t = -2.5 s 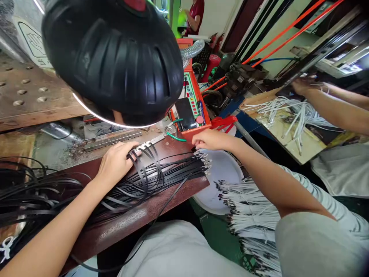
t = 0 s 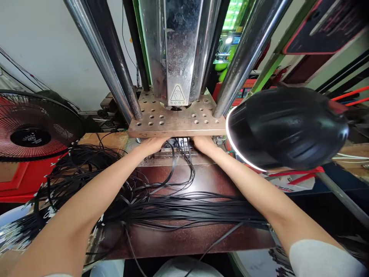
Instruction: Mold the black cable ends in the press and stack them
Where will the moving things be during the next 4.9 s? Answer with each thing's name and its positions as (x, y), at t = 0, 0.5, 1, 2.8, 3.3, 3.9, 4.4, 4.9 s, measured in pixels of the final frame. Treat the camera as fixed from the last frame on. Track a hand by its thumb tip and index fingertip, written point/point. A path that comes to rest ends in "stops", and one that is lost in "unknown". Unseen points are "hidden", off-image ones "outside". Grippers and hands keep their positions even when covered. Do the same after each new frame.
slotted metal jig bar: (180, 143) (178, 143) (177, 142) (173, 139) (173, 139) hidden hidden hidden

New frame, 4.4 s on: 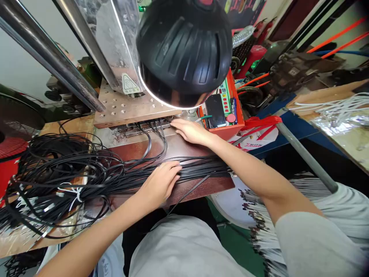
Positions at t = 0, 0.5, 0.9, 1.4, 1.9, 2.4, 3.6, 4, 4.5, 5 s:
slotted metal jig bar: (149, 130) (152, 133) (179, 144) stops
bunch of flat black cables: hidden (194, 162) (208, 152) (211, 153) (203, 158) (208, 170) (209, 154) (197, 149) (185, 162) (179, 157)
left hand: (177, 177)/(183, 170) (189, 163)/(188, 164) (208, 162)/(199, 163) (215, 161)/(212, 168) (205, 169)/(205, 171) (209, 184)/(208, 176) unknown
right hand: (178, 131)/(171, 125) (176, 133)/(173, 130) (221, 130)/(216, 124) (235, 147)/(227, 145) (215, 151)/(211, 150) (207, 159)/(201, 159) (222, 136)/(222, 140) (206, 142)/(203, 133) (190, 147)/(180, 143) (180, 141)/(175, 141)

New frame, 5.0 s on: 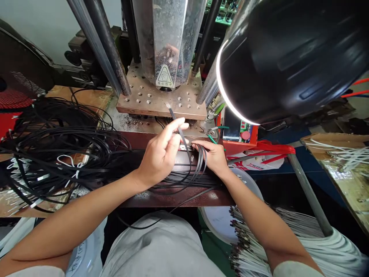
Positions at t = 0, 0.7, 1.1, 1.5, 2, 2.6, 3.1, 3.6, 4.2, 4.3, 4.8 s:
slotted metal jig bar: (184, 147) (187, 148) (186, 147) (191, 147) (188, 147) (189, 148) (190, 148) (194, 149) (191, 149) (190, 148) (194, 147)
bunch of flat black cables: (195, 163) (190, 165) (188, 166) (191, 166) (188, 166) (192, 168) (187, 169) stops
left hand: (182, 139)/(184, 121) (184, 135)/(190, 136) (182, 142)/(189, 138) (184, 146)/(192, 140) (184, 146)/(191, 141) (186, 147)/(194, 141) (184, 144)/(188, 140) (185, 144)/(188, 141) (184, 144)/(188, 142) (185, 146)/(189, 145) (189, 148)/(184, 149)
right hand: (196, 146)/(190, 143) (200, 146)/(197, 142) (199, 150)/(190, 147) (211, 146)/(207, 139) (212, 155)/(200, 151) (207, 151)/(196, 145) (205, 148)/(199, 145) (238, 167)/(234, 168) (208, 151)/(205, 150) (207, 150)/(203, 148) (234, 168)/(229, 169)

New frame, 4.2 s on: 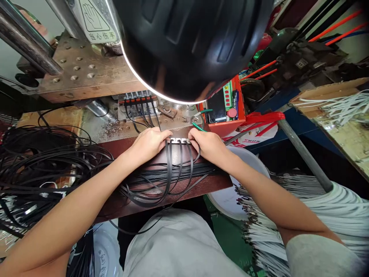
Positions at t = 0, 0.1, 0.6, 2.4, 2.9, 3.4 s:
slotted metal jig bar: (137, 99) (137, 99) (137, 99) hidden hidden (137, 110)
bunch of flat black cables: (144, 119) (144, 119) (144, 119) hidden hidden (150, 137)
bunch of flat black cables: (179, 163) (179, 164) (180, 162) (191, 161) stops
left hand: (166, 140)/(170, 136) (168, 141)/(172, 139) (172, 142)/(168, 145) unknown
right hand: (192, 140)/(189, 140) (190, 139)/(187, 138) (222, 150)/(219, 152) unknown

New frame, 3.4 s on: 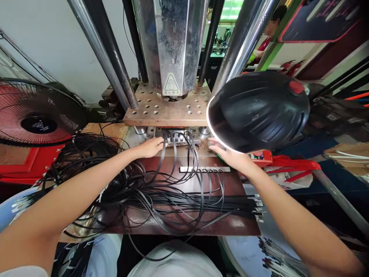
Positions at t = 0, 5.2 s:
slotted metal jig bar: (176, 136) (179, 153)
left hand: (166, 144)/(163, 148) (110, 231)/(112, 238)
right hand: (211, 146)/(208, 140) (234, 227)/(226, 220)

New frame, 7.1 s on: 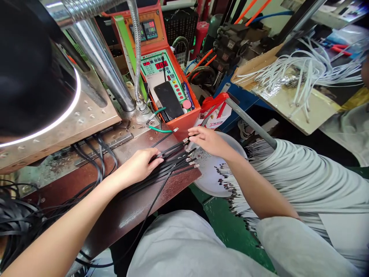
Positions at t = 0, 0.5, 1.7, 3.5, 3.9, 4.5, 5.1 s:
slotted metal jig bar: (104, 150) (104, 150) (104, 150) (104, 150) (105, 151) (121, 159) (122, 157)
bunch of flat black cables: (172, 152) (171, 156) (169, 149) hidden hidden (130, 165) (136, 151)
left hand: (163, 159)/(159, 162) (160, 169)/(161, 160) (164, 161)/(158, 158) unknown
right hand: (190, 139)/(187, 133) (202, 161)/(195, 152) (189, 149)/(189, 145) (146, 165)/(137, 153) (131, 148)/(127, 141) (149, 143)/(131, 135) (157, 131)/(130, 125)

